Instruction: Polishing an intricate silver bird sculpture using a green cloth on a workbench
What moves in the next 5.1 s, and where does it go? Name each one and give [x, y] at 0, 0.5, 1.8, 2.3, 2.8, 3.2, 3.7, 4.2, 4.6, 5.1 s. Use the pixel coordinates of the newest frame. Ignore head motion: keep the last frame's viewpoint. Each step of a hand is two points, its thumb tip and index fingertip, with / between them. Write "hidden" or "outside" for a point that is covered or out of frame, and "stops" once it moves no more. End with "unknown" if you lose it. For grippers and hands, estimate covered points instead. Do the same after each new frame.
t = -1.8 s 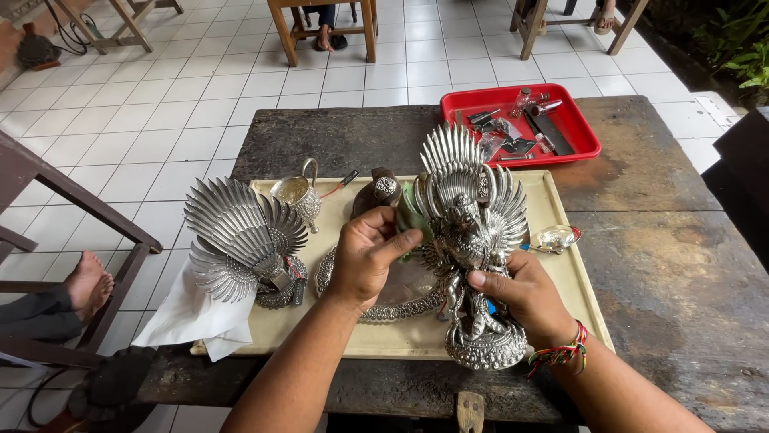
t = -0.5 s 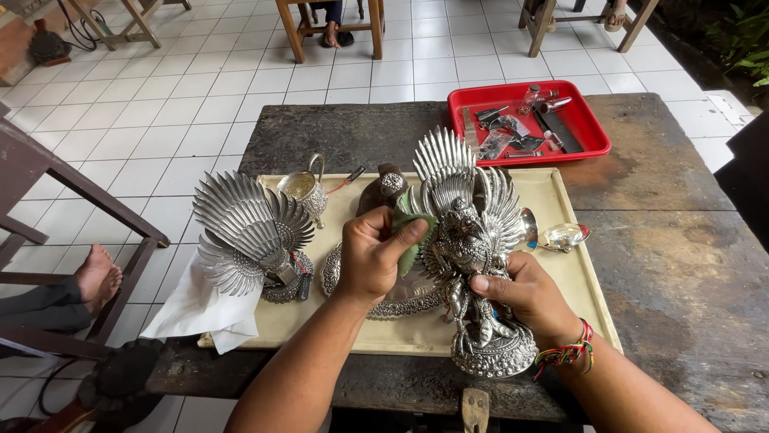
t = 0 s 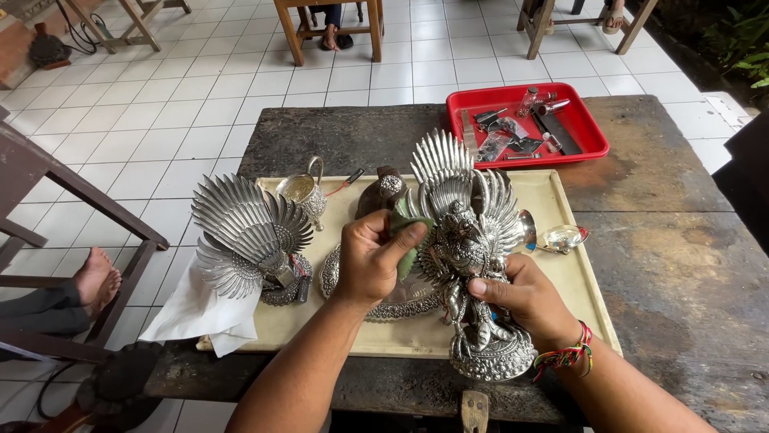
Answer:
green polishing cloth: [407, 230] [393, 224] [413, 227] [409, 226] [411, 229] [414, 231] [412, 232] stops
left hand: [425, 225]/[411, 250] [403, 210]/[400, 239] [418, 222]/[417, 238] [432, 234]/[420, 235] [427, 238]/[416, 241] [430, 242]/[420, 246] [431, 238]/[419, 245] [432, 239]/[424, 243] [431, 232]/[427, 249] [422, 242]/[430, 236]
right hand: [453, 279]/[472, 290] [441, 288]/[458, 297] [460, 274]/[483, 286] [459, 274]/[482, 286] [462, 274]/[487, 285] [474, 289]/[464, 281] [473, 291]/[463, 282] [469, 294]/[459, 285] [467, 293]/[460, 286] [470, 295]/[465, 291]

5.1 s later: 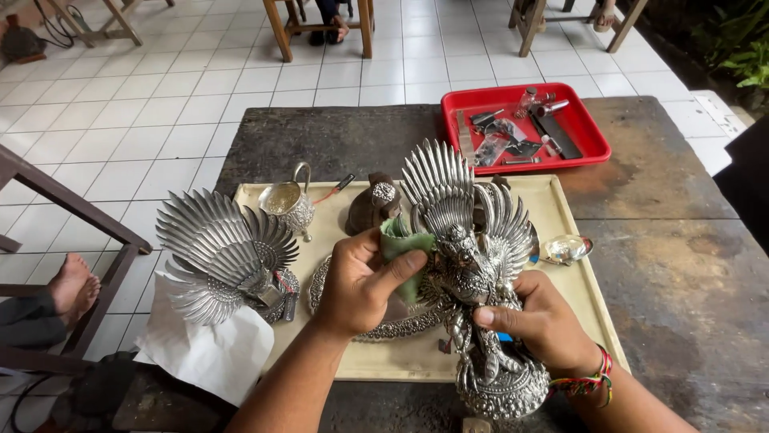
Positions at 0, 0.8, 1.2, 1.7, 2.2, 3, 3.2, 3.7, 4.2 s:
silver winged Garuda sculpture: [471, 277] [465, 289] [476, 284] [474, 270] [473, 263] [474, 267] [455, 282] [464, 277] [477, 272]
green polishing cloth: [406, 250] [402, 255] [403, 250] [403, 246] [403, 242] [402, 242] [391, 247] [394, 244] [399, 237]
left hand: [421, 259]/[429, 251] [418, 258]/[422, 247] [419, 260]/[422, 255] [423, 255]/[422, 242] [418, 252]/[414, 241] [420, 248]/[420, 238] [410, 236]/[412, 249] [415, 242]/[414, 241] [421, 249]/[415, 235]
right hand: [473, 315]/[467, 309] [469, 325]/[452, 304] [473, 319]/[454, 291] [472, 312]/[481, 288] [464, 302]/[476, 282] [466, 306]/[463, 295] [464, 321]/[477, 292] [461, 323]/[476, 291] [475, 314]/[490, 289]

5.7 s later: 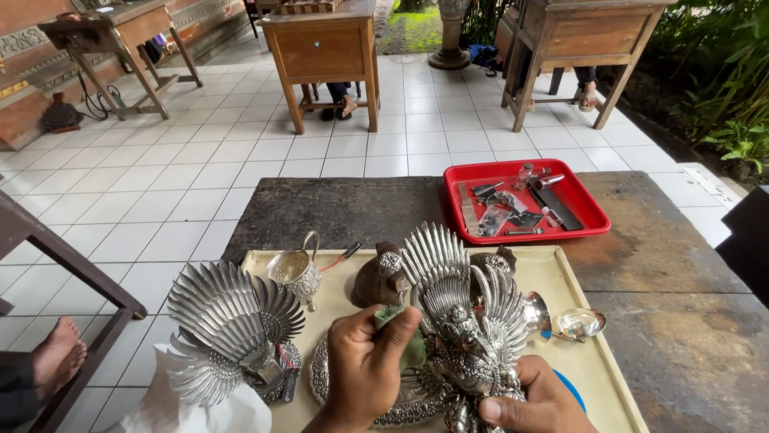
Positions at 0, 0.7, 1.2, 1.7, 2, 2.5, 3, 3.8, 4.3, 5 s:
silver winged Garuda sculpture: [472, 358] [491, 348] [501, 338] [530, 332] [542, 314] [546, 322] [520, 333] [517, 328] [511, 315] [510, 326]
green polishing cloth: [405, 334] [407, 308] [416, 288] [466, 318] [478, 328] [477, 311] [467, 287] [466, 299] [460, 288] [459, 289]
left hand: [412, 312]/[408, 354] [442, 349]/[423, 293] [404, 327]/[401, 280] outside/[489, 321] [509, 427]/[500, 324] outside/[498, 319] [490, 403]/[475, 276] [491, 415]/[463, 283] [477, 419]/[453, 290] [476, 417]/[455, 294]
right hand: [483, 407]/[492, 376] [494, 389]/[466, 365] [504, 375]/[476, 346] [529, 369]/[493, 321] [547, 353]/[513, 323] [538, 363]/[505, 322] [514, 376]/[502, 376] [510, 372]/[490, 366] [501, 366]/[550, 388] [501, 375]/[522, 409]

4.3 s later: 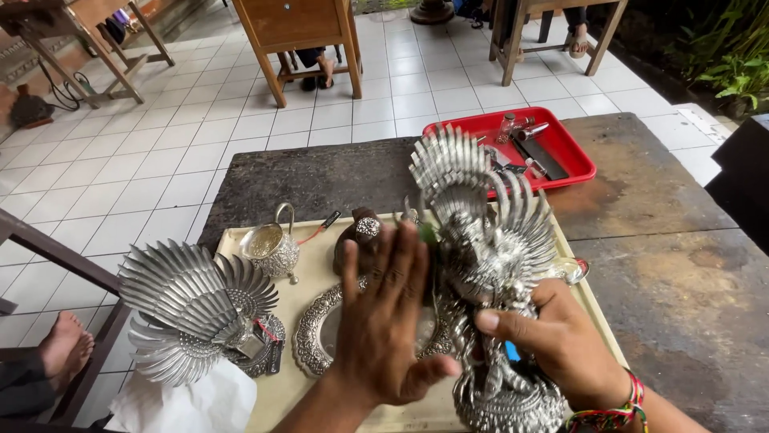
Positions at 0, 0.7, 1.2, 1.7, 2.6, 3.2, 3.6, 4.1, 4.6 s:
silver winged Garuda sculpture: [485, 267] [486, 278] [498, 269] [476, 288] [472, 293] [467, 294] [477, 291] [489, 282] [488, 281]
green polishing cloth: [425, 243] [425, 245] [444, 274] [422, 261] [412, 268] [396, 268] [405, 279] stops
left hand: [447, 374]/[420, 246] [447, 371]/[422, 250] [455, 411]/[445, 278] [432, 377]/[417, 254] [437, 370]/[416, 253] [425, 376]/[405, 256] [437, 394]/[422, 274] [452, 399]/[431, 279] [442, 396]/[423, 278]
right hand: [476, 319]/[527, 336] [477, 328]/[500, 359] [496, 311]/[520, 333] [466, 334]/[465, 348] [463, 339]/[457, 353] [456, 344]/[448, 348] [473, 337]/[464, 328] [482, 327]/[474, 320] [483, 329]/[485, 335]

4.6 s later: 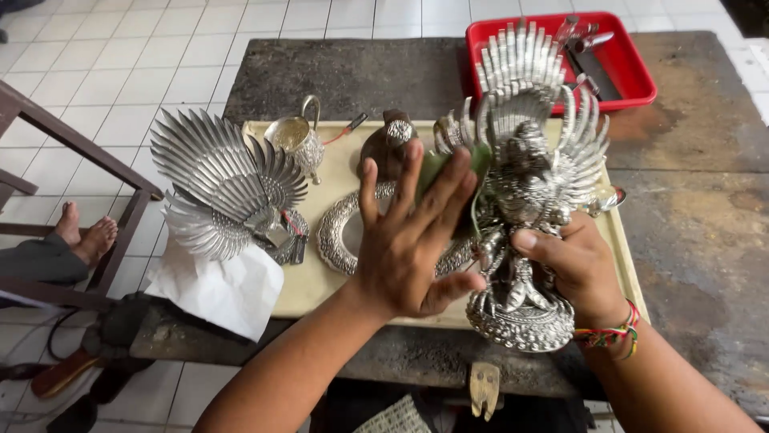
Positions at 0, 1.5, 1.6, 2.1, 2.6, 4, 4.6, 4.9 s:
silver winged Garuda sculpture: [530, 192] [538, 189] [531, 194] [513, 201] [505, 207] [532, 184] [540, 185] [531, 191]
green polishing cloth: [457, 178] [466, 177] [462, 173] [447, 165] [446, 160] [463, 180] [469, 178] [459, 178]
left hand: [473, 291]/[468, 179] [483, 295]/[478, 181] [480, 285]/[470, 171] [473, 270]/[453, 154] [463, 266]/[442, 151] [469, 289]/[487, 189] [469, 296]/[475, 178] [463, 286]/[470, 174]
right hand: [515, 239]/[516, 245] [527, 232]/[509, 216] [513, 241]/[499, 233] [499, 248]/[522, 265] [491, 250]/[533, 271] [518, 228]/[536, 258] [520, 233]/[504, 218] [517, 236]/[539, 263]

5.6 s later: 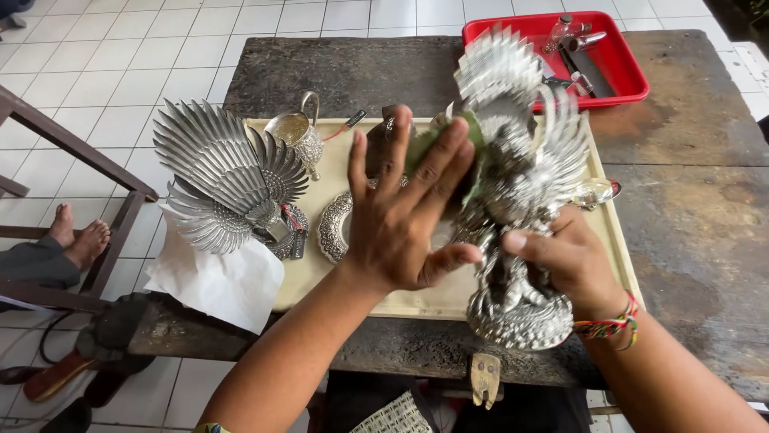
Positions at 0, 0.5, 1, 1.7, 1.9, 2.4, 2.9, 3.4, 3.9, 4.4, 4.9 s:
silver winged Garuda sculpture: [520, 192] [518, 195] [517, 191] [522, 193] [517, 192] [524, 192] [521, 192] [520, 193] [508, 204] [524, 188] [517, 199]
green polishing cloth: [447, 156] [447, 152] [442, 159] [450, 159] [449, 153] [456, 165] [455, 162] [457, 173] [455, 171] [452, 175] [460, 173]
left hand: [469, 263]/[466, 149] [472, 257]/[464, 140] [465, 275]/[460, 159] [471, 270]/[472, 155] [469, 269]/[459, 150] [476, 278]/[470, 161] [475, 274]/[466, 155] [472, 276]/[465, 160] [468, 283]/[458, 162] [468, 285]/[468, 173] [476, 286]/[460, 168]
right hand: [501, 243]/[499, 249] [504, 239]/[491, 239] [505, 238]/[533, 262] [508, 240]/[489, 211] [504, 235]/[494, 237] [510, 237]/[486, 213] [504, 239]/[515, 256] [505, 243]/[546, 265] [495, 250]/[488, 245] [508, 238]/[538, 258] [500, 243]/[517, 255]

